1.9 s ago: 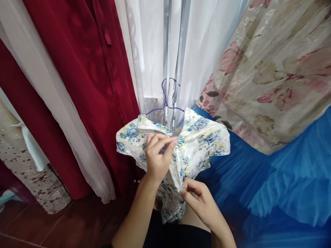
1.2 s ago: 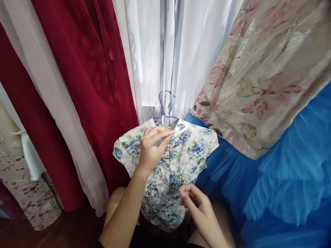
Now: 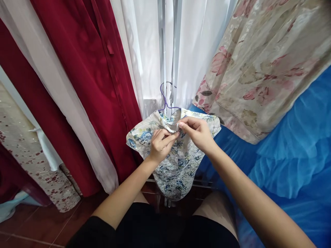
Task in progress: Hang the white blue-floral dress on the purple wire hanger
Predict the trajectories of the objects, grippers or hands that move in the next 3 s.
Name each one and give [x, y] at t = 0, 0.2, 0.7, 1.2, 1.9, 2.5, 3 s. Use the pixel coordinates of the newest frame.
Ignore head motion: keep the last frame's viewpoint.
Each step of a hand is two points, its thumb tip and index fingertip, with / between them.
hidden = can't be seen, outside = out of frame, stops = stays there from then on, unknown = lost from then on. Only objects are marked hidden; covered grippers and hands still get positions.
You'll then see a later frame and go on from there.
white blue-floral dress: [173, 155] [173, 153] [173, 160] [169, 154] [185, 196] [195, 183] [192, 169]
left hand: [175, 137]/[180, 134] [179, 157]/[184, 156] [146, 124]/[139, 113] unknown
right hand: [179, 123]/[178, 127] [197, 109]/[194, 114] [206, 120]/[213, 125] [210, 122]/[214, 121] [195, 152]/[182, 166] [206, 196]/[212, 189] [218, 134]/[220, 138]

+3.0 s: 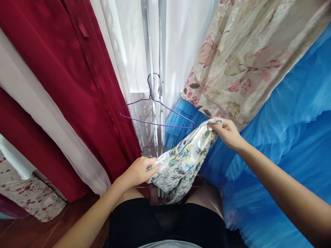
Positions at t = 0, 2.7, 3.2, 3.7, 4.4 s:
white blue-floral dress: [182, 162] [172, 152] [159, 145] [167, 154] [164, 153]
purple wire hanger: [153, 107] [176, 106] [159, 94] [163, 103] [163, 103]
right hand: [206, 126]/[208, 130] [238, 111]/[232, 125] [208, 109]/[206, 119] [225, 156]/[220, 155] [176, 168]/[182, 179]

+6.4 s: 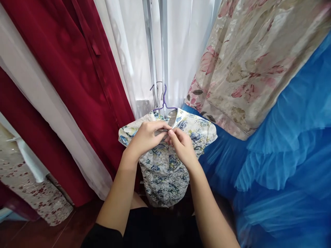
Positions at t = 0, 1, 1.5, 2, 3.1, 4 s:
white blue-floral dress: [167, 160] [177, 166] [174, 196] [205, 211] [162, 154] [151, 161]
left hand: [166, 131]/[173, 130] [141, 155]/[137, 159] [175, 165]/[177, 173] unknown
right hand: [170, 133]/[167, 139] [192, 161]/[192, 165] [180, 167]/[169, 175] [211, 188]/[199, 178] [186, 138]/[180, 137] [185, 150]/[175, 141]

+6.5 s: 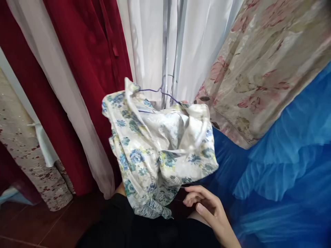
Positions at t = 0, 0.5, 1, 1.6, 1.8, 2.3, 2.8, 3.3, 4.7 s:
white blue-floral dress: hidden hidden [161, 162] [168, 155] [168, 157] [170, 154] [166, 158] [163, 150] [192, 197]
right hand: [196, 204]/[186, 191] [179, 193]/[179, 201] [171, 178]/[170, 189] [172, 187]/[178, 197] [174, 185]/[175, 186] [174, 189]/[179, 196] [174, 139]/[171, 147] [166, 135]/[168, 140] [194, 174]/[196, 175]

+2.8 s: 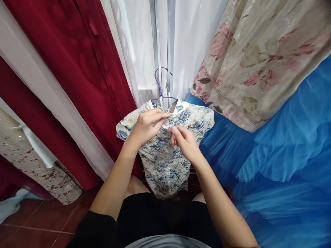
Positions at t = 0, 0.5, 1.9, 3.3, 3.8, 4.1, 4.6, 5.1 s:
white blue-floral dress: [165, 150] [162, 142] [196, 186] [167, 140] [168, 143] [166, 144] [129, 189] [166, 144]
purple wire hanger: [161, 100] [161, 100] [161, 100] [161, 100] [161, 100] [147, 95] [118, 142] [169, 87]
left hand: [167, 119]/[173, 116] [145, 105]/[139, 106] [186, 193]/[185, 181] [123, 116]/[115, 116] [136, 99]/[134, 109] [131, 99]/[125, 109] [165, 122]/[164, 127] [131, 131]/[138, 130]
right hand: [173, 129]/[170, 138] [164, 125]/[167, 131] [197, 163]/[199, 164] [185, 105]/[184, 103] [194, 114]/[198, 117] [179, 102]/[173, 111] [179, 125]/[183, 134] [216, 103]/[214, 109]

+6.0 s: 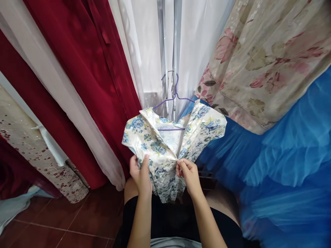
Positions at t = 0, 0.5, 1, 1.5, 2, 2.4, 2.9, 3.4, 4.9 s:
white blue-floral dress: [171, 148] [181, 143] [180, 149] [174, 140] [186, 148] [199, 179] [188, 180] [169, 154] [178, 150]
left hand: [147, 156]/[141, 153] [183, 169]/[182, 173] [172, 147]/[173, 144] [141, 98]/[144, 101] unknown
right hand: [177, 159]/[177, 170] [183, 150]/[182, 161] [182, 110]/[177, 117] [174, 133]/[175, 141] [195, 153]/[190, 153] [186, 162]/[180, 169] [204, 172]/[203, 173] [196, 135]/[190, 124] [197, 123]/[196, 125]

